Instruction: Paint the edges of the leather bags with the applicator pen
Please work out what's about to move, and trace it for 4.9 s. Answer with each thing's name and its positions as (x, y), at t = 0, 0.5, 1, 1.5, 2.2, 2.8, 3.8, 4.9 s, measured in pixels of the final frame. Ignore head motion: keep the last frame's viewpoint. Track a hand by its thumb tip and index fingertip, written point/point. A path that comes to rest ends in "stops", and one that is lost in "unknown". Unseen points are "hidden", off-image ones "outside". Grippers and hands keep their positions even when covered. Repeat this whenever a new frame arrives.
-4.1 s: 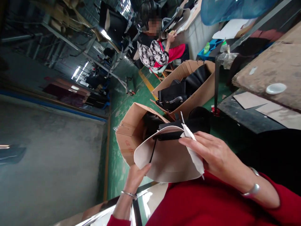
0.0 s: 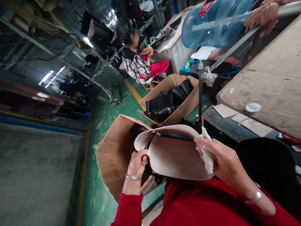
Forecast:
white wrapped applicator pen: (207, 151) (207, 151) (207, 152) (207, 152) (208, 152) (208, 152) (208, 150) (215, 130)
black leather bag with beige lining: (172, 153) (172, 152) (172, 152) (172, 152) (172, 152) (173, 152) (174, 150) (193, 178)
left hand: (148, 150)/(143, 156) (148, 151)/(143, 157) (149, 152)/(144, 156) (149, 152)/(144, 158) (149, 153)/(144, 159) (149, 152)/(145, 159) (141, 138)/(137, 133) unknown
right hand: (206, 154)/(195, 142) (206, 154)/(195, 142) (206, 154)/(195, 143) (206, 154)/(196, 143) (207, 155)/(196, 144) (208, 155)/(196, 143) (207, 152)/(198, 141) (211, 135)/(209, 123)

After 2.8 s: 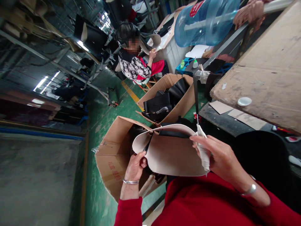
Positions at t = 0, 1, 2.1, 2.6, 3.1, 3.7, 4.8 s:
white wrapped applicator pen: (203, 148) (203, 145) (209, 126) (209, 124) (220, 119) (218, 121) outside
black leather bag with beige lining: (170, 151) (171, 148) (189, 174) (177, 163) (197, 165) (196, 164) (211, 153)
left hand: (146, 152)/(143, 159) (138, 138)/(134, 134) unknown
right hand: (204, 151)/(191, 140) (203, 148)/(193, 138) (205, 131)/(202, 119) (202, 131)/(200, 118) (210, 127)/(212, 111) (205, 127)/(209, 113) (279, 98)/(275, 98)

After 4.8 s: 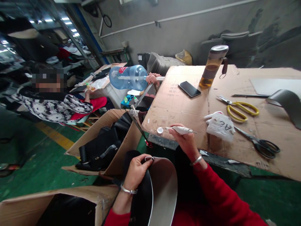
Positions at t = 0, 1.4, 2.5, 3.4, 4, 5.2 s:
white wrapped applicator pen: (182, 131) (176, 135) (173, 136) (179, 135) (184, 127) (170, 136)
black leather bag with beige lining: (154, 191) (157, 195) (156, 199) (157, 197) (156, 197) (157, 200)
left hand: (153, 159)/(154, 161) (156, 152)/(156, 151) (157, 155)/(157, 156) (152, 149)/(151, 149) (153, 150)/(152, 149) (152, 152)/(151, 151)
right hand: (170, 131)/(170, 129) (166, 138)/(166, 144) (163, 141)/(166, 150) (168, 136)/(168, 133) (173, 128)/(173, 128) (161, 141)/(162, 148)

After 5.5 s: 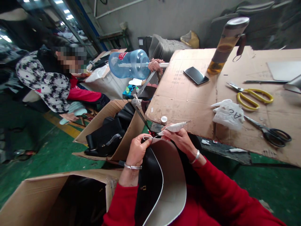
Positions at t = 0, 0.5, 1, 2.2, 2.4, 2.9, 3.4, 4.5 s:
white wrapped applicator pen: (174, 127) (173, 142) (161, 146) (176, 154) (171, 152) (102, 169) (93, 181) (91, 182)
black leather bag with beige lining: (160, 182) (160, 184) (158, 183) (104, 128) stops
left hand: (153, 139)/(152, 139) (149, 142)/(147, 141) (143, 147)/(144, 140) (65, 140)/(65, 140) (78, 169)/(74, 168) (113, 205)/(111, 197) (105, 205)/(116, 199) unknown
right hand: (164, 132)/(162, 134) (162, 142)/(158, 137) (151, 144)/(149, 140) (166, 150)/(164, 142) (156, 148)/(156, 141) (96, 172)/(95, 166) (96, 182)/(88, 178) (96, 181)/(87, 178)

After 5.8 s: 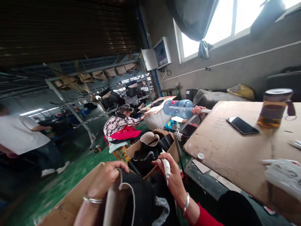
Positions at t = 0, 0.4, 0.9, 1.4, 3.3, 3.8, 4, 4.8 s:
white wrapped applicator pen: (166, 166) (172, 187) (172, 178) (179, 175) (178, 178) (181, 180) (182, 176) (182, 171)
black leather bag with beige lining: (134, 200) (158, 199) (161, 186) (169, 183) (169, 188) (169, 184) (170, 184) (170, 198)
right hand: (158, 161)/(158, 160) (164, 189)/(165, 180) (168, 188)/(164, 177) (177, 181)/(171, 174) (173, 179)/(173, 181) (176, 178)/(175, 181) (176, 175)/(175, 176) (177, 169)/(177, 169)

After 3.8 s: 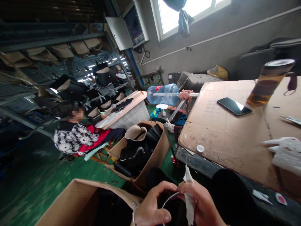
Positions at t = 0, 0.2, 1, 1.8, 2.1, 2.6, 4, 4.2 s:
white wrapped applicator pen: (190, 195) (188, 188) (189, 181) (237, 155) (228, 156) (243, 149) (231, 156) (242, 155)
black leather bag with beige lining: (176, 211) (177, 207) outside (194, 212) (198, 209) (202, 214) (207, 225) (205, 223)
left hand: (168, 220)/(179, 194) (172, 207)/(179, 186) (184, 183)/(185, 181) (198, 170)/(197, 172) (202, 167)/(200, 168) (204, 168)/(203, 170) (206, 175)/(206, 180) (205, 174)/(206, 178)
right hand: (182, 195)/(182, 199) (181, 187)/(180, 190) (181, 179)/(181, 180) (219, 151)/(219, 151) (215, 153)/(214, 151) (226, 146)/(222, 149) (220, 155)/(220, 164) (227, 152)/(224, 157)

